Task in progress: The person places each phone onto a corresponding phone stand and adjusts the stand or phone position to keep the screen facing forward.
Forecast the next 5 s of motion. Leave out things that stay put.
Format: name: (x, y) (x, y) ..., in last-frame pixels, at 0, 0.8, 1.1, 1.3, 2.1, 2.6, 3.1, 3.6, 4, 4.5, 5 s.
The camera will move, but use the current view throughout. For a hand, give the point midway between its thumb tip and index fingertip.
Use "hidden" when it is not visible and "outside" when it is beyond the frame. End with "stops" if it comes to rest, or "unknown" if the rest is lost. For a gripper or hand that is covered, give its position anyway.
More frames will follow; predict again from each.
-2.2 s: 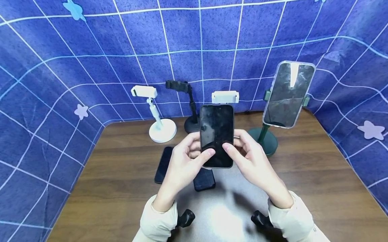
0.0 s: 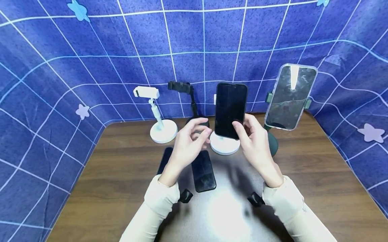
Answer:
black smartphone: (230, 111) (232, 104) (231, 101) (231, 100) (227, 100) (226, 99) (224, 99) stops
white phone stand with wide clamp: (224, 143) (224, 143) (224, 143) (224, 143) (226, 127) stops
left hand: (206, 125) (209, 107) (212, 99) (215, 97) (215, 98) (216, 99) (214, 100) (213, 97) stops
right hand: (232, 120) (233, 113) (232, 110) (232, 109) (229, 109) (227, 110) (234, 104) (228, 100) (229, 99) (231, 103) (232, 104)

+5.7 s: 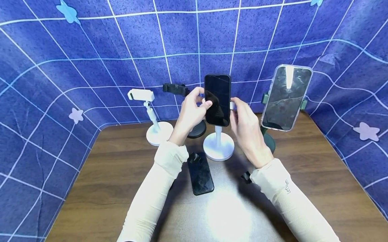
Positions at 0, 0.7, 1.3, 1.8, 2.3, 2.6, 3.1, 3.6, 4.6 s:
black smartphone: (218, 100) (220, 100) (219, 100) (219, 99) (219, 100) (220, 100) (220, 101) (221, 100) (226, 99)
left hand: (207, 98) (208, 99) (207, 102) (208, 104) (208, 104) (208, 107) (210, 114) (210, 121) (210, 123)
right hand: (229, 104) (229, 101) (228, 102) (228, 102) (228, 103) (228, 103) (224, 116) (226, 122) (219, 136)

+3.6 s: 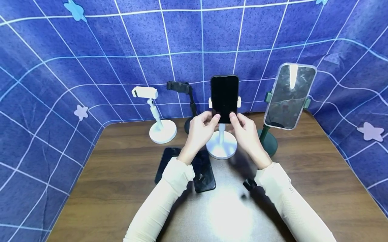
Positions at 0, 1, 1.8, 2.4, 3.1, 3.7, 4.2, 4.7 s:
black phone stand: (193, 107) (193, 107) (193, 107) (193, 107) (193, 109) (191, 109) (190, 112) (188, 115)
left hand: (213, 119) (213, 121) (189, 122) (184, 109) (188, 103) (186, 106) (185, 108) (184, 111)
right hand: (229, 120) (222, 134) (199, 142) (192, 131) (192, 132) (194, 136) stops

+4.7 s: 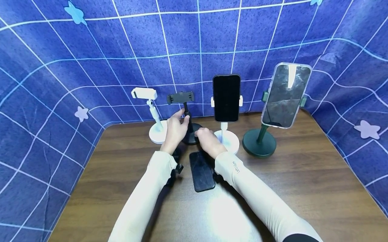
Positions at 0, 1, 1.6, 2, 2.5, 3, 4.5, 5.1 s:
black phone stand: (187, 115) (185, 123) stops
left hand: (183, 112) (180, 119) (180, 120) (180, 122) (180, 123) (179, 128) (190, 161) (191, 162)
right hand: (194, 137) (194, 144) (194, 145) (194, 146) (194, 148) (192, 152) (200, 179) (205, 183)

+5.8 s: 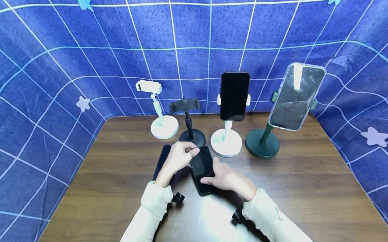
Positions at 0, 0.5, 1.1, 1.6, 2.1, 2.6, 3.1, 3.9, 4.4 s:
black smartphone: (203, 171) (200, 163) (207, 150) (201, 158) (201, 158) (202, 157) (208, 147) (216, 138) (205, 131)
left hand: (194, 150) (189, 141) (198, 144) (191, 142) (192, 141) (192, 141) (199, 146) (207, 153) (198, 146)
right hand: (202, 172) (198, 166) (206, 153) (209, 166) (208, 166) (209, 164) (210, 152) (215, 140) (208, 148)

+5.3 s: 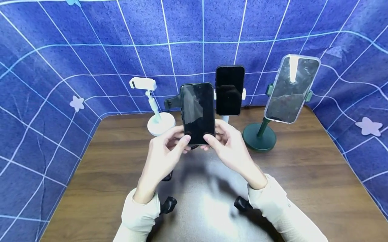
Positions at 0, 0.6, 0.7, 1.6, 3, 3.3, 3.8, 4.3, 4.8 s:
black smartphone: (198, 114) (185, 104) (184, 103) (180, 100) (179, 101) stops
left hand: (185, 133) (160, 118) (156, 114) (171, 102) (168, 101) stops
right hand: (199, 130) (188, 120) (186, 119) (184, 115) (189, 100) (188, 100) (190, 99) (190, 101) (191, 103)

